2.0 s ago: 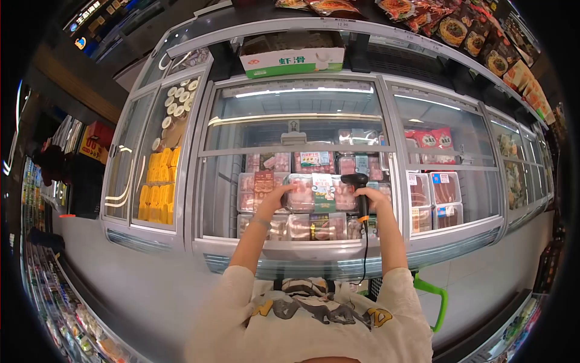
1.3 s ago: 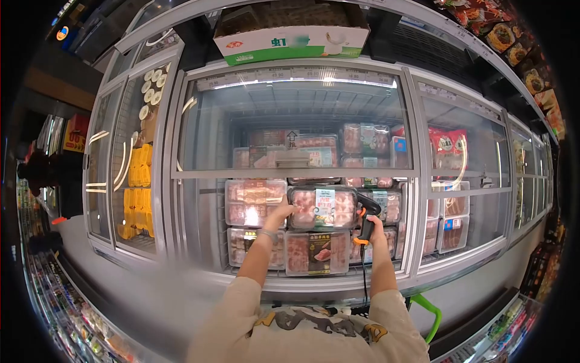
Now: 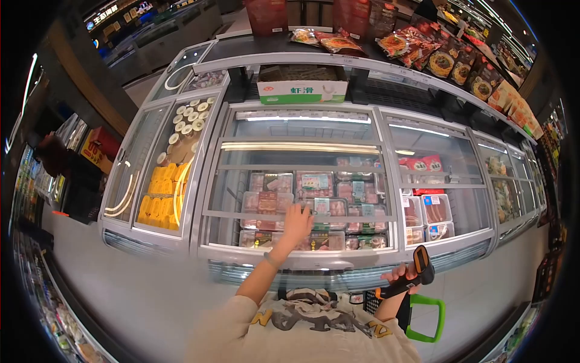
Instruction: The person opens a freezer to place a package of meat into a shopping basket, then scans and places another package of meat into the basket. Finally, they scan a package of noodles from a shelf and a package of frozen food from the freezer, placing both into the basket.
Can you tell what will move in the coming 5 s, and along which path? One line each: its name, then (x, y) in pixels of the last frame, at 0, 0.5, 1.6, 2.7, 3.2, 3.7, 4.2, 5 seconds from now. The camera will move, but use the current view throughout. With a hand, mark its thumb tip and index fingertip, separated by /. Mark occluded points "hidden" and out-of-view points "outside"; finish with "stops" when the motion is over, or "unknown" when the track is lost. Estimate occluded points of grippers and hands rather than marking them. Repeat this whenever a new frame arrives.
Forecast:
black and orange barcode scanner: (414, 275) (416, 307) outside (448, 323) (455, 318) (475, 305) (483, 302) (486, 313)
sliding glass freezer lid: (300, 191) (298, 209) (307, 207) stops
clear meat tray with white and green label: hidden hidden (342, 297) (342, 297) (342, 297) (342, 297) (342, 297) (372, 292)
left hand: (311, 218)/(309, 207) (315, 258)/(308, 247) (315, 283)/(312, 269) outside (350, 346)/(347, 343) (382, 341)/(379, 338) (395, 312)/(396, 314) (382, 299)/(380, 297)
right hand: (410, 293)/(413, 277) (409, 324)/(413, 311) outside (443, 331)/(452, 323) (449, 325)/(458, 318) (470, 312)/(478, 305) (479, 306)/(483, 301) (471, 315)/(477, 310)

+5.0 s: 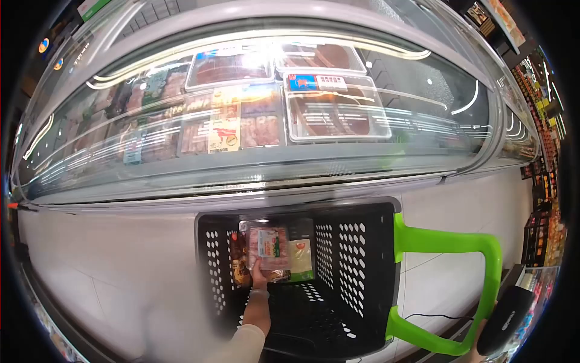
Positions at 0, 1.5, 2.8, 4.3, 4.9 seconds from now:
black and orange barcode scanner: (506, 319) hidden hidden outside outside
clear meat tray with white and green label: (267, 248) (39, 97) (227, 95) (236, 120) (236, 120)

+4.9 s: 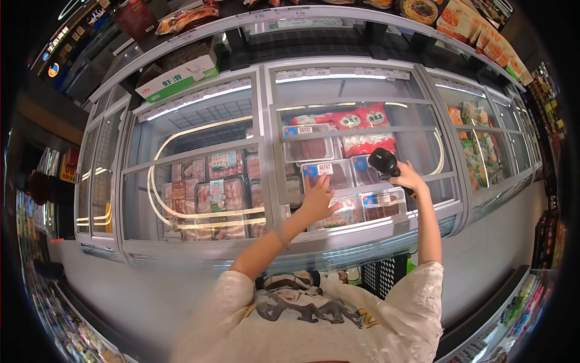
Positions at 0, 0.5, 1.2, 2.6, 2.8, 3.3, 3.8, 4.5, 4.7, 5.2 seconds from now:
black and orange barcode scanner: (387, 167) (394, 204) (425, 256) hidden outside outside (440, 360) (446, 306) (445, 304) (456, 298)
sliding glass freezer lid: (362, 156) (366, 175) (367, 183) (385, 168) (381, 170) (372, 168) stops
left hand: (340, 208)/(332, 192) (337, 252)/(338, 231) (327, 253)/(335, 240) (397, 245)/(404, 215) (399, 242)/(408, 211) (392, 280)/(399, 269) (279, 337)/(266, 331) (323, 330)/(309, 327) (279, 322)/(267, 320) (179, 258)/(169, 242)
right hand: (392, 182)/(387, 165) (400, 222)/(397, 208) (416, 273)/(422, 261) outside outside outside outside/(435, 360) (440, 312)/(448, 306) (439, 311)/(447, 305) (447, 308)/(457, 302)

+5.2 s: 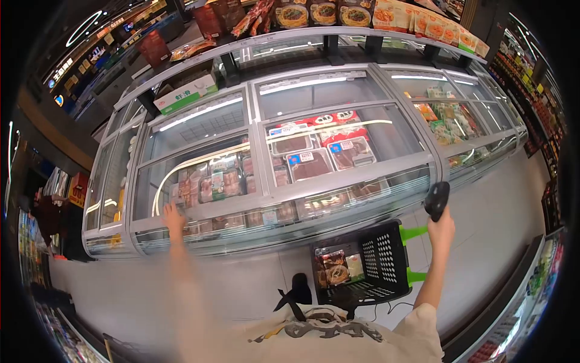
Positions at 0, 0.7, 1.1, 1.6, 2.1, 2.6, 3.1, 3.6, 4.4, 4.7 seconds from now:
black and orange barcode scanner: (437, 202) (351, 158) (398, 218) (485, 333) (487, 345) (510, 297) (516, 267) (500, 232) stops
black shopping basket with green handle: (360, 265) (360, 265) (360, 265) (360, 265) (370, 269) (388, 262) (422, 248) (427, 244) stops
left hand: (180, 217)/(174, 202) (184, 210)/(176, 202) (197, 219)/(184, 210) (328, 285)/(317, 277) (448, 270)/(434, 257) (458, 257)/(453, 252) (485, 242)/(479, 236) (439, 257)/(429, 253) (396, 257)/(390, 253) (396, 258)/(388, 256)
right hand: (432, 216)/(441, 207) (351, 169)/(355, 158) (391, 228)/(394, 221) (475, 338)/(483, 329) (480, 350)/(485, 342) (504, 304)/(506, 299) (512, 274)/(512, 270) (496, 237)/(497, 235) stops

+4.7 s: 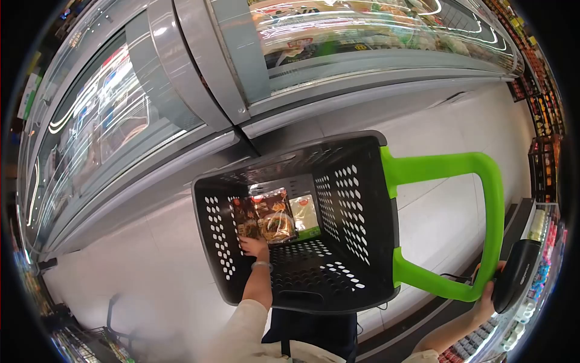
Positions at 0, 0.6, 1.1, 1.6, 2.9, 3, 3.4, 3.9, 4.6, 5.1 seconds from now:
brown spaghetti pouch: (273, 216) (272, 218) (165, 345) hidden hidden hidden hidden hidden hidden hidden
left hand: (258, 236)/(237, 234) (259, 240)/(253, 241) unknown

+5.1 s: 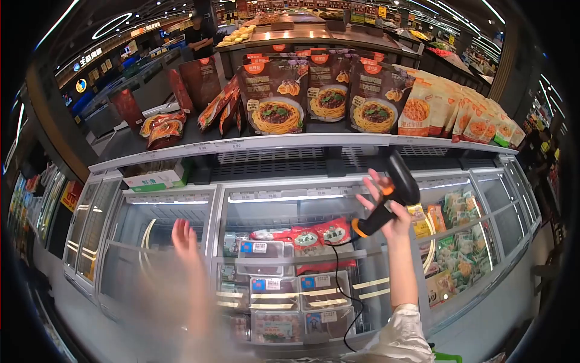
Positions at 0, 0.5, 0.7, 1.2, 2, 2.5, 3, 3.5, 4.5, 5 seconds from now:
black and orange barcode scanner: (393, 195) outside hidden hidden hidden outside outside outside hidden outside
brown spaghetti pouch: (355, 361) (355, 361) (355, 361) (355, 361) (355, 361) (355, 361) (355, 361) (356, 362) outside outside
left hand: (192, 234)/(179, 223) (192, 360)/(185, 355) outside/(194, 361) outside outside outside (355, 361)/(350, 350) (352, 357)/(349, 353) outside outside
right hand: (393, 205)/(386, 177) outside/(464, 358) unknown

